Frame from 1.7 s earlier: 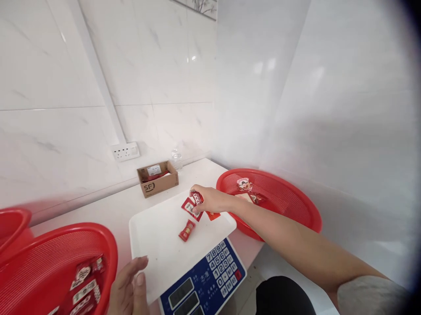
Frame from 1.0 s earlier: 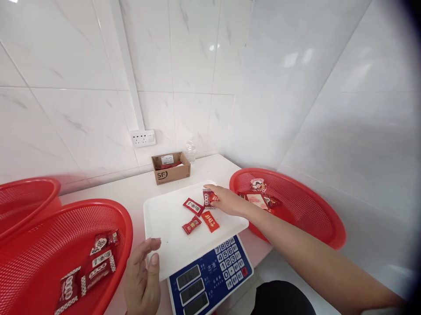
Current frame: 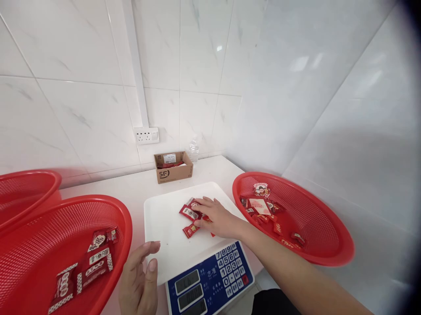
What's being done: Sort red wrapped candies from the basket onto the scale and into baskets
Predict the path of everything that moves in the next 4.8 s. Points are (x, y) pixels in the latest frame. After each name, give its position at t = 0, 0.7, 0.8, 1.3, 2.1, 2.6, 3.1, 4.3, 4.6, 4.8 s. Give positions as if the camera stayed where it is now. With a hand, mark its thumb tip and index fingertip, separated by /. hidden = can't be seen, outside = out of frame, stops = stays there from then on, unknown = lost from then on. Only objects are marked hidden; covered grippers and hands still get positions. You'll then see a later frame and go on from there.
handful of red wrapped candies: (194, 215) (203, 225) (203, 225) (218, 222) (206, 214) (197, 215) (196, 215) (207, 217) (207, 217) (202, 217)
left hand: (152, 259)/(150, 244) (184, 280)/(191, 250) (189, 285)/(200, 249) (221, 259)/(229, 222) (215, 205)/(204, 194) (189, 207)/(189, 195) (184, 198)/(187, 192) (217, 233)/(214, 205) (213, 230)/(212, 202) (207, 221)/(204, 198)
right hand: (194, 223)/(191, 208) (268, 235)/(262, 224) (268, 235)/(261, 225) (268, 233)/(259, 227) (266, 229)/(258, 225) (267, 232)/(258, 226) (266, 228)/(259, 225) (269, 234)/(261, 229) stops

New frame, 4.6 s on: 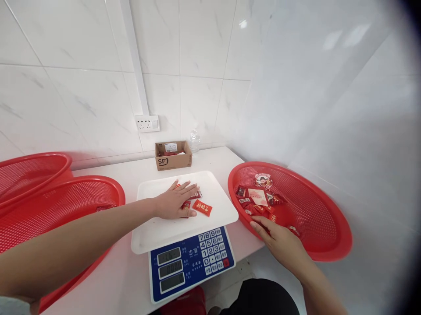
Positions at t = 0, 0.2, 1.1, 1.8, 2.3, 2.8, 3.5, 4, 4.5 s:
left hand: (197, 214)/(201, 188) (192, 205)/(195, 185) (189, 208)/(191, 187) (186, 210)/(185, 188) (188, 208)/(186, 185) unknown
right hand: (255, 223)/(250, 219) (254, 222)/(250, 219) (199, 210)/(194, 202) (189, 218)/(186, 209) (195, 204)/(196, 187) (194, 210)/(194, 190) (198, 202)/(190, 191) (208, 205)/(192, 199) (204, 200)/(197, 202)

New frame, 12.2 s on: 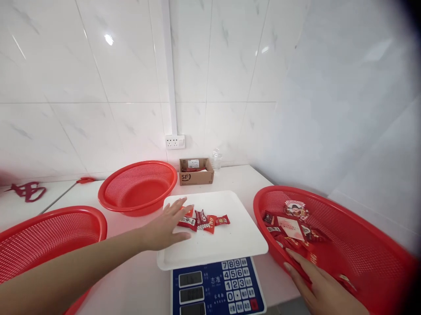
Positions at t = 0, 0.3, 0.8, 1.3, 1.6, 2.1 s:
handful of red wrapped candies: (203, 220) (218, 221) (224, 223) (188, 179) (158, 174) (145, 199)
left hand: (190, 234)/(192, 206) (228, 236)/(225, 208) (225, 230)/(223, 225) (195, 179)/(192, 182) (167, 176)/(162, 177) (141, 150)/(140, 147)

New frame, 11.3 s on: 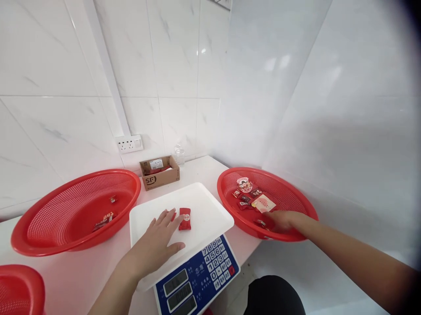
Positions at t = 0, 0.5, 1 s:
red wrapped candy: (266, 220) (253, 207) (240, 194)
left hand: (181, 241)/(183, 215) (183, 230)/(187, 212) (179, 254)/(183, 224)

